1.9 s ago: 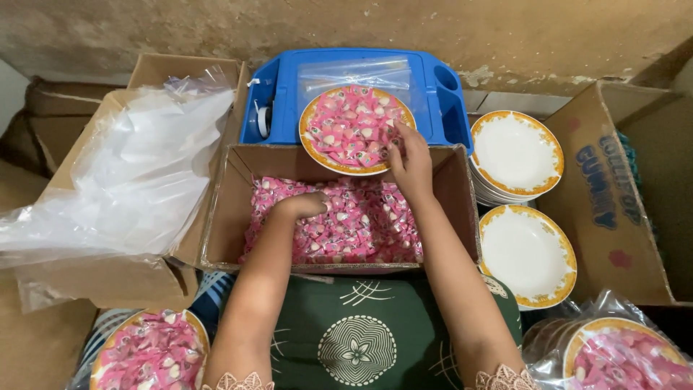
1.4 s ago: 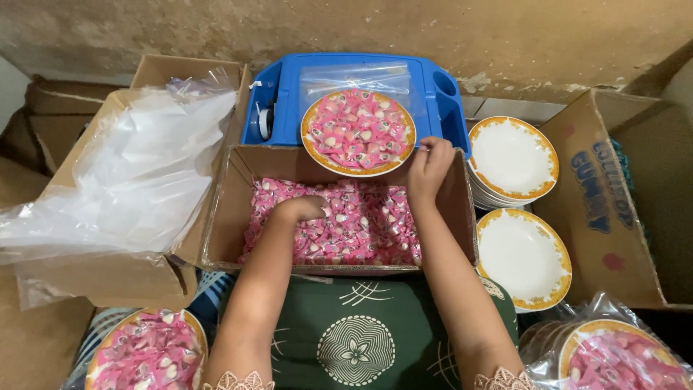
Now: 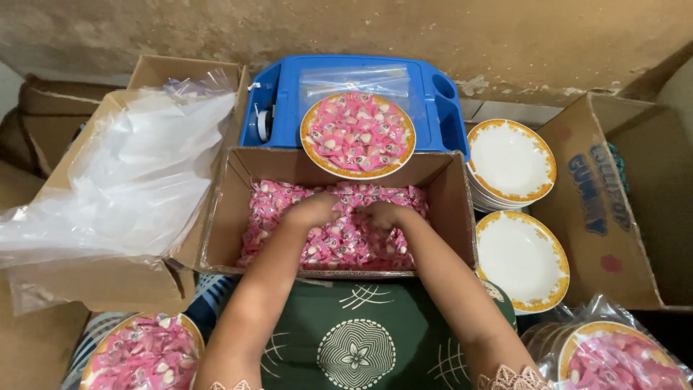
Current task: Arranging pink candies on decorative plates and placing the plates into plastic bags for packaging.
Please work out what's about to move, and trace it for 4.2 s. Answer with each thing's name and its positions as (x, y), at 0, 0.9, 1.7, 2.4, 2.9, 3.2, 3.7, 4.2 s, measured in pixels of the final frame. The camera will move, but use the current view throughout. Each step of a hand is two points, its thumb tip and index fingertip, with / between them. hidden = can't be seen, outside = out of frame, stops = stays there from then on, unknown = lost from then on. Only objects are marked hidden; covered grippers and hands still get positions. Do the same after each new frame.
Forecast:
left hand: (340, 214)/(337, 207) (396, 154)/(400, 138) (403, 145)/(390, 129) (405, 138)/(392, 109) (412, 146)/(402, 136) (407, 153)/(385, 129) (409, 149)/(389, 125) (344, 226)/(338, 209)

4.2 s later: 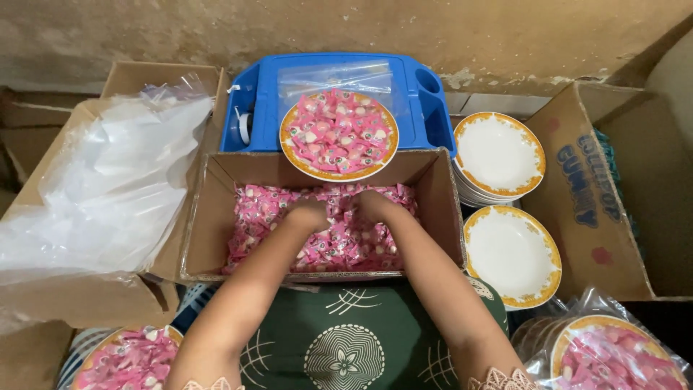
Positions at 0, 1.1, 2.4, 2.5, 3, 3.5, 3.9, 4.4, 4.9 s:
handful of pink wrapped candies: hidden hidden hidden (344, 205) (351, 197) (336, 123) hidden hidden hidden
left hand: (328, 225)/(321, 208) (333, 239)/(327, 228) (341, 217)/(341, 206) (341, 217)/(343, 206) (349, 197)/(359, 189) (340, 146)/(349, 127) (375, 179)/(367, 149) (350, 232)/(345, 234) (322, 252)/(326, 242)
right hand: (357, 223)/(349, 216) (351, 160)/(336, 150) (365, 237)/(362, 228) (364, 240)/(362, 228) (366, 240)/(365, 237) (353, 233)/(357, 232) (350, 235)/(352, 228) (366, 251)/(360, 244) (352, 249)/(349, 241)

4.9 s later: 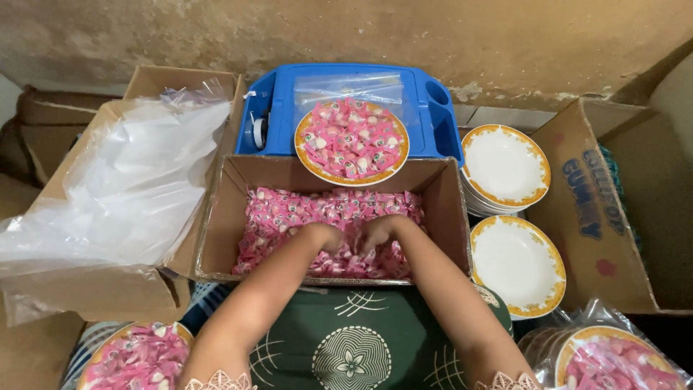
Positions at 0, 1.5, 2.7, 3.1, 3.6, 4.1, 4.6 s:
left hand: (331, 256)/(336, 247) (322, 225)/(317, 229) (325, 197)/(327, 201) (347, 219)/(357, 215) (320, 245)/(316, 237) (328, 247)/(326, 237) (336, 211)/(341, 203)
right hand: (362, 254)/(358, 247) (355, 163)/(354, 158) (367, 272)/(348, 257) (354, 270)/(345, 252) (350, 228)/(347, 217) (359, 220)/(355, 212) (361, 219)/(357, 211)

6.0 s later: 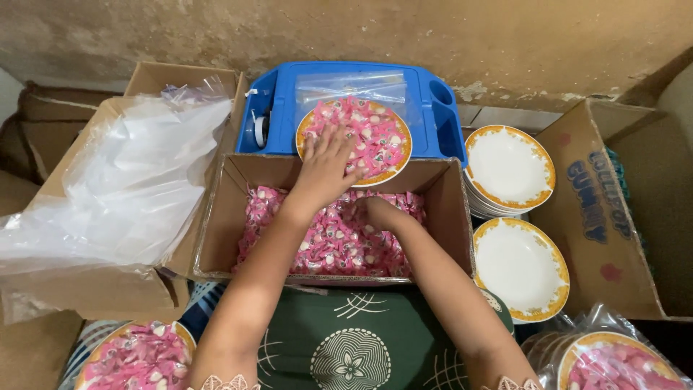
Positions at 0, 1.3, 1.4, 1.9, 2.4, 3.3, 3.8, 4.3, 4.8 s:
clear plastic bag: (352, 92) (352, 92) (352, 92) (352, 92) (352, 92) (352, 92) (349, 90) (332, 94) (339, 94)
left hand: (368, 168)/(355, 137) (327, 165)/(328, 147) (331, 169)/(335, 158) (292, 157)/(284, 135) (295, 160)/(285, 134) (268, 149)/(260, 130) (286, 130)/(283, 115) (307, 162)/(292, 145) (298, 155)/(285, 136)
right hand: (365, 230)/(355, 217) (334, 175)/(332, 166) (336, 176)/(333, 167) (407, 149)/(421, 136) (397, 148)/(399, 139) (395, 158)/(395, 145) (399, 153)/(400, 144) (397, 160)/(400, 152) (378, 166)/(390, 158)

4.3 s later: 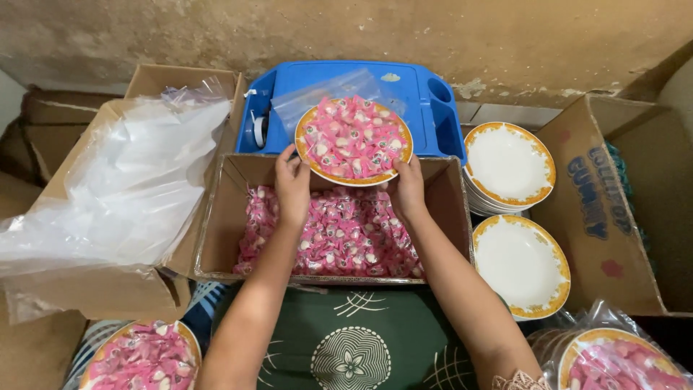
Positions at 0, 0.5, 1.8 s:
orange-rimmed plate of pink candies: (354, 141) (343, 142) (339, 133)
left hand: (307, 162)/(292, 145) (298, 155)/(285, 137) (313, 156)/(306, 137)
right hand: (397, 159)/(400, 151) (378, 165)/(391, 157) (378, 178)/(379, 164)

